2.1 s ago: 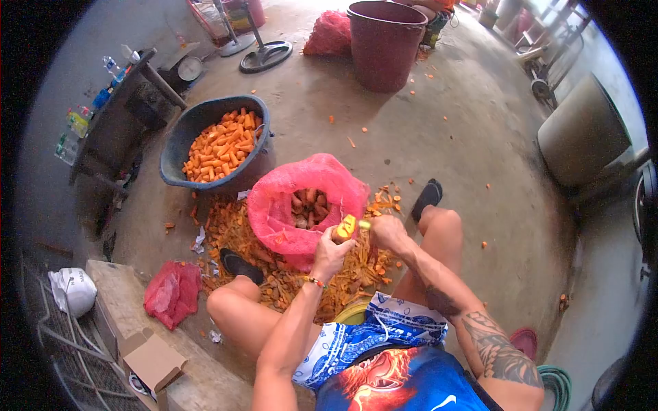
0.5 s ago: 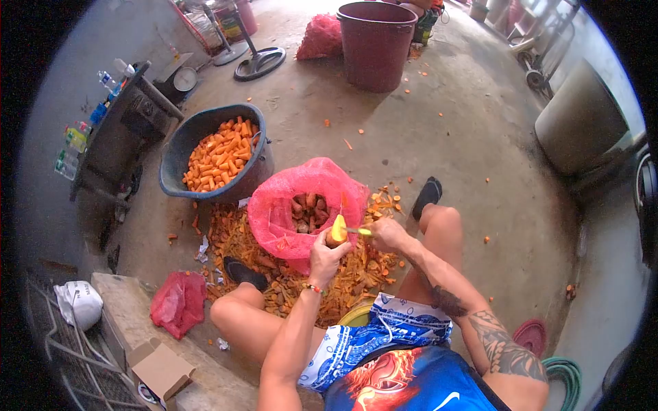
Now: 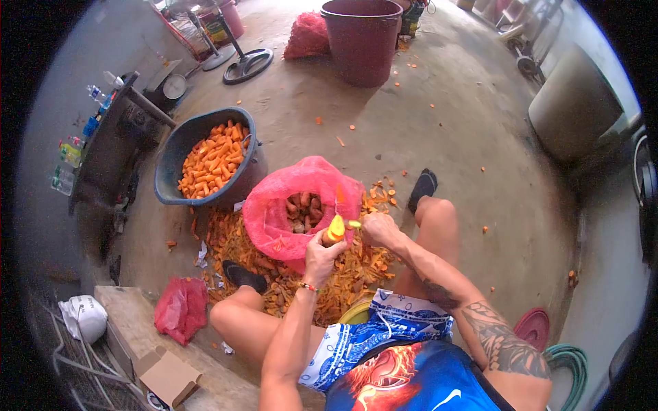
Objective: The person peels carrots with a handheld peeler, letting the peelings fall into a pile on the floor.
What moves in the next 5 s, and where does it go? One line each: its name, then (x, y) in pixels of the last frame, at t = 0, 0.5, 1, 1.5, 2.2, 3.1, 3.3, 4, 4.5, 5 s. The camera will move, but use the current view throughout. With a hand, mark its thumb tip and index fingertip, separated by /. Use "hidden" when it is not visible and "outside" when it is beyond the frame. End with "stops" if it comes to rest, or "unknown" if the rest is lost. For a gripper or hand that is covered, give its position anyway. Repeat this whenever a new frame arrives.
green-handled peeling knife: (353, 224) (362, 219) (363, 208) (378, 189) (360, 218) (372, 198) (361, 210) (376, 193) (369, 198) (351, 222)
left hand: (348, 243)/(339, 229) (335, 239)/(328, 223) (322, 230)/(336, 224) (320, 229)/(334, 228) (320, 227)/(334, 231) (316, 228)/(333, 229) (317, 226)/(335, 225) (321, 227)/(333, 222) (320, 227)/(338, 231) (311, 225)/(327, 231)
right hand: (369, 231)/(368, 226) (358, 231)/(347, 222) (353, 216)/(356, 199) (360, 199)/(366, 184) (352, 222)/(356, 207) (352, 213)/(361, 196) (350, 216)/(356, 199) (357, 200)/(363, 187) (357, 208)/(365, 194) (347, 239)/(353, 216)

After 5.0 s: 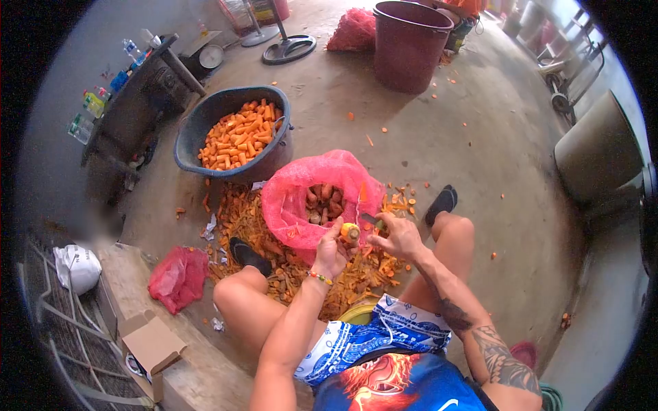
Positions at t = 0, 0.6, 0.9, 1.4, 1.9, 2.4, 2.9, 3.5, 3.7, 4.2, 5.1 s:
green-handled peeling knife: (376, 223) (373, 236) (378, 228) (378, 239) (391, 218) (376, 222) (371, 221) (376, 220) (378, 227) (383, 216) (396, 208)
thick stubby carrot: (350, 232) (361, 234) (358, 233) (365, 236) (271, 136) hidden hidden hidden hidden hidden hidden
slender tapered carrot: hidden hidden hidden hidden hidden hidden (324, 203) (355, 218) (361, 230) (356, 236) (354, 237)
left hand: (336, 218)/(351, 227) (349, 220)/(363, 226) (344, 220)/(362, 224) (350, 224)/(365, 228) (253, 145)/(270, 142) (329, 190)/(324, 192) (319, 200)/(326, 205) (351, 221)/(356, 215) (358, 234)/(360, 226) (350, 223)/(365, 223) (352, 223)/(365, 219)
right hand: (369, 239)/(379, 217) (362, 246)/(378, 236) (362, 244)/(378, 228) (365, 248)/(380, 241) (380, 223)/(391, 221) (369, 228)/(383, 226) (366, 228)/(381, 225) (368, 224)/(368, 229) (368, 233)/(368, 235) (373, 225)/(380, 208) (378, 213)/(385, 204)

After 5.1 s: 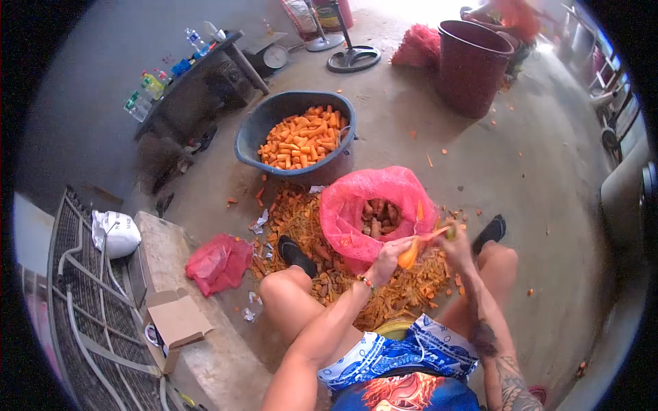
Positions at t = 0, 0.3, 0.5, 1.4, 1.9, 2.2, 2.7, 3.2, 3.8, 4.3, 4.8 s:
green-handled peeling knife: (450, 231) (462, 226) (439, 239) (461, 225) (464, 225) (464, 222) (431, 248) (430, 252) (431, 246) (447, 238) (437, 243)
slender tapered carrot: (408, 254) (409, 250) (409, 249) (407, 250) (407, 252) (404, 250) (410, 250) (416, 248) (417, 244) (315, 136) hidden
left hand: (408, 240)/(421, 238) (408, 238)/(419, 236) (409, 238)/(421, 238) (405, 240)/(418, 240) (408, 239)/(419, 238) (403, 239)/(417, 240) (402, 236)/(411, 240) (404, 238)/(415, 243) (410, 232)/(422, 238) (325, 154)/(337, 160) (379, 219)/(376, 224)
right hand: (433, 234)/(440, 226) (439, 233)/(445, 222) (427, 248)/(434, 233) (444, 228)/(452, 218) (443, 228)/(453, 221) (447, 224)/(459, 216) (418, 262)/(432, 245) (417, 259)/(433, 253) (417, 253)/(432, 249) (437, 243)/(446, 234) (430, 248)/(443, 244)

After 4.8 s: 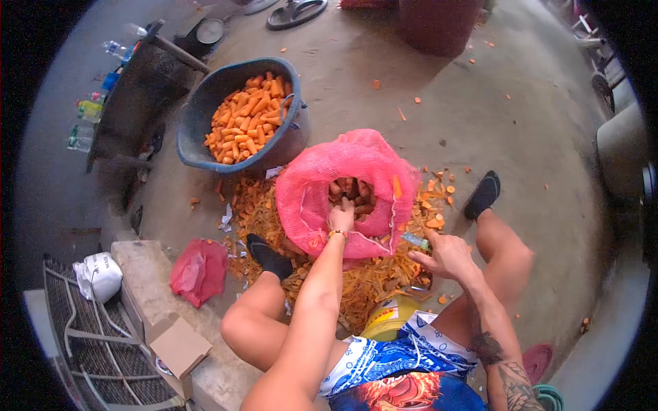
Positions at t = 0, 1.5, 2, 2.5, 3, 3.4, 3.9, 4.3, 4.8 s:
green-handled peeling knife: (422, 244) (440, 226) (426, 255) (427, 247) (434, 238) (438, 241) (444, 230) (424, 237) (407, 268)
left hand: (349, 203)/(347, 208) (383, 255)/(400, 250) (383, 254)/(398, 244) (384, 258)/(401, 248) (386, 259)/(401, 246) (380, 253)/(393, 237) (380, 253)/(397, 244) (369, 248)/(378, 240) (378, 245)/(378, 241)
right hand: (413, 254)/(430, 242) (421, 236)/(433, 215) (412, 262)/(421, 249) (409, 260)/(419, 241) (419, 243)/(428, 230) (424, 242)/(435, 231) (418, 247)/(428, 223) (417, 250)/(424, 230) (389, 287)/(405, 268)

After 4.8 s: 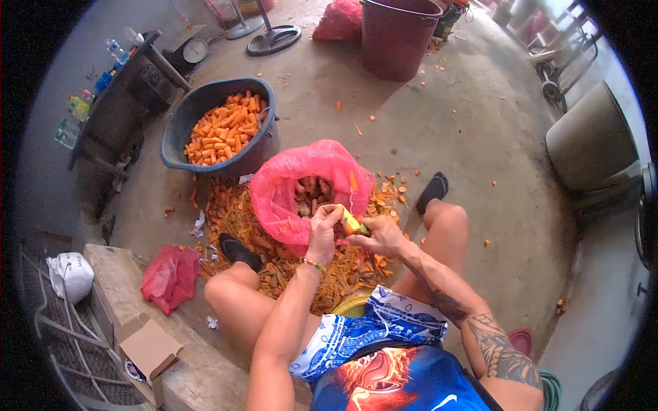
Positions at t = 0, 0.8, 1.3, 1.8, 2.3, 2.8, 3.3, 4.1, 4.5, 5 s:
green-handled peeling knife: (363, 228) (366, 223) (359, 214) (356, 204) (355, 218) (395, 197) (402, 193) (399, 190) (373, 214) (381, 207)
small carrot: (350, 222) (325, 223) (322, 217) (320, 212) (320, 248) (339, 258) stops
cone-shaped carrot: hidden hidden hidden (323, 190) (341, 228) (346, 235) (349, 232) (346, 230) (351, 227) (347, 231)
left hand: (337, 206)/(338, 206) (316, 212)/(322, 211) (315, 191)/(316, 192) (316, 189)/(325, 192) (339, 227)/(344, 221) (345, 222)/(359, 222) (349, 219)/(360, 217) stops
right hand: (349, 242)/(362, 232) (361, 228)/(371, 230) (357, 215)/(367, 218) (353, 210)/(361, 207) (353, 218)/(353, 233) (376, 206)/(384, 193) (375, 210)/(384, 193) (377, 198)/(388, 184) (362, 227)/(369, 208) (366, 218)/(373, 199)

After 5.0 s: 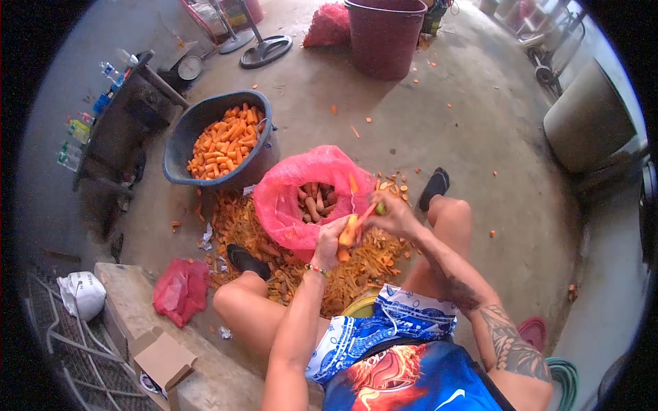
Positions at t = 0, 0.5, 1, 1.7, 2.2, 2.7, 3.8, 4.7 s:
green-handled peeling knife: (380, 206) (390, 191) (392, 190) (365, 219) (370, 219) (370, 207) (362, 202) (380, 197)
small carrot: (343, 254) (343, 253) (342, 252) (345, 245) (329, 224) hidden hidden hidden
cone-shaped carrot: (349, 231) (348, 230) (347, 231) (353, 225) (333, 204) hidden hidden hidden
blunt cylindrical carrot: hidden hidden hidden hidden hidden hidden (321, 196) (343, 239)
left hand: (345, 217)/(359, 216) (344, 217)/(357, 216) (344, 215)/(359, 218) (342, 214)/(356, 217) (322, 201)/(330, 199) (304, 179)/(306, 186) (321, 198)/(320, 190) (337, 224)/(350, 220)
right hand: (366, 218)/(372, 198) (371, 204)/(378, 188) (369, 204)/(376, 190) (354, 241)/(365, 219) (359, 227)/(373, 223) (362, 214)/(376, 209) (356, 209)/(363, 204) (364, 213)/(370, 192)

